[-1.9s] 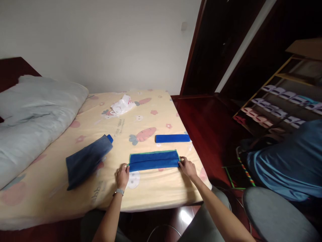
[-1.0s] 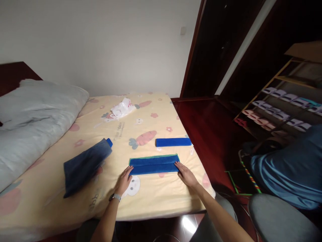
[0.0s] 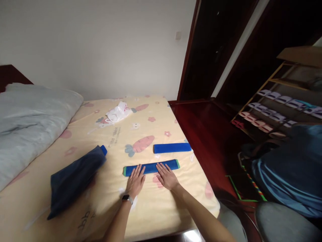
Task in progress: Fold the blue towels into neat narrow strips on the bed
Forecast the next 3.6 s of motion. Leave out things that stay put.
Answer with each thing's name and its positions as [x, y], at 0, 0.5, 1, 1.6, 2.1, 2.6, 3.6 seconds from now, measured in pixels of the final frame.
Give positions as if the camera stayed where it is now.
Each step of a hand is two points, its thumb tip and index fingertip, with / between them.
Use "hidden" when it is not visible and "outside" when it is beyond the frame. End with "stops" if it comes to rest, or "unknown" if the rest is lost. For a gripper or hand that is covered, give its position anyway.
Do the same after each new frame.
blue towel with green trim: [151, 168] [151, 168] [152, 162] [155, 209] outside [167, 178] [177, 153]
left hand: [145, 176]/[146, 166] [132, 176]/[131, 166] [130, 173]/[132, 167] [153, 205]/[154, 196] unknown
right hand: [158, 175]/[156, 165] [176, 169]/[170, 160] [177, 153]/[175, 150] outside/[146, 224] [160, 227]/[149, 209] [201, 161]/[197, 157] [200, 150]/[200, 152]

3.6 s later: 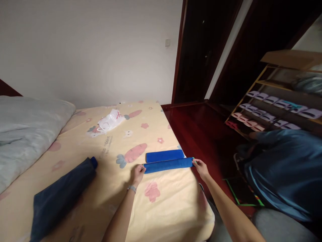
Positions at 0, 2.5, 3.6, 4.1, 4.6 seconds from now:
grey-blue HAPPY LIFE towel: [62, 197] [12, 194] outside outside outside
left hand: [147, 167]/[144, 168] outside [95, 232]/[107, 214] outside unknown

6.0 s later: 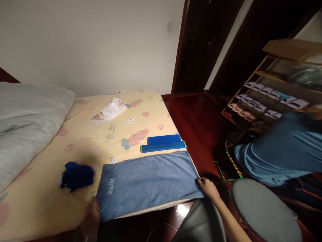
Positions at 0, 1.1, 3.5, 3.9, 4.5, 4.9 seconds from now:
grey-blue HAPPY LIFE towel: [150, 183] [148, 182] [140, 220] [148, 182] [148, 178] [148, 178]
right hand: [198, 179]/[199, 181] [185, 146]/[182, 147] [179, 182]/[178, 178] [160, 149]/[162, 151] [167, 172]/[167, 168] [174, 194]/[176, 199]

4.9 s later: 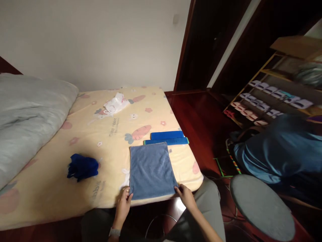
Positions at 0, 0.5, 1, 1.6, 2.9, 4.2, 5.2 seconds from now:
left hand: [132, 193]/[130, 190] [131, 203]/[134, 197] [129, 199]/[131, 196] [129, 190]/[130, 186] [130, 192]/[131, 185] [131, 196]/[134, 186] [131, 176]/[132, 173]
right hand: [176, 186]/[177, 191] [181, 192]/[180, 190] [180, 195]/[174, 189] [177, 179]/[174, 179] [177, 180]/[177, 176] [176, 187]/[171, 179] [171, 166]/[172, 167]

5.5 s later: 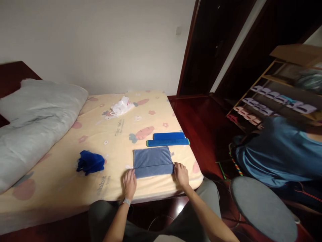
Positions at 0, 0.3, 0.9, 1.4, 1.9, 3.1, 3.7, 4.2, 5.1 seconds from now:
left hand: [135, 175]/[135, 168] [153, 178]/[155, 168] [135, 177]/[139, 168] [132, 172]/[133, 170] [133, 176]/[133, 169] [134, 161]/[134, 159] [149, 164]/[151, 156] [139, 166]/[138, 157] [143, 164]/[141, 154]
right hand: [175, 167]/[174, 162] [156, 178]/[154, 169] [173, 173]/[167, 163] [175, 167]/[172, 166] [178, 168]/[176, 166] [169, 157]/[170, 156] [154, 163]/[152, 155] [167, 163]/[166, 153] [161, 160]/[161, 151]

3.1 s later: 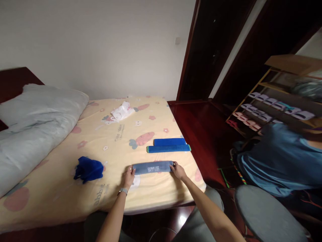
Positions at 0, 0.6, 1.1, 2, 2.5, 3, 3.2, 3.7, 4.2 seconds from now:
grey-blue HAPPY LIFE towel: [152, 167] [152, 165] [152, 165] [152, 165] [152, 165] [152, 165] [151, 163] [155, 168] [168, 154]
left hand: [134, 168]/[134, 167] [150, 172]/[152, 163] [139, 174]/[139, 164] [143, 171]/[141, 161] [132, 170]/[129, 164] [137, 166]/[136, 170] [138, 166]/[136, 168] [138, 180]/[137, 178] [149, 157]/[149, 157]
right hand: [171, 165]/[171, 163] [155, 171]/[153, 162] [168, 171]/[168, 160] [162, 167]/[162, 158] [176, 165]/[177, 158] [168, 162]/[169, 165] [168, 161]/[168, 163] [174, 160]/[174, 159] [188, 153]/[189, 155]

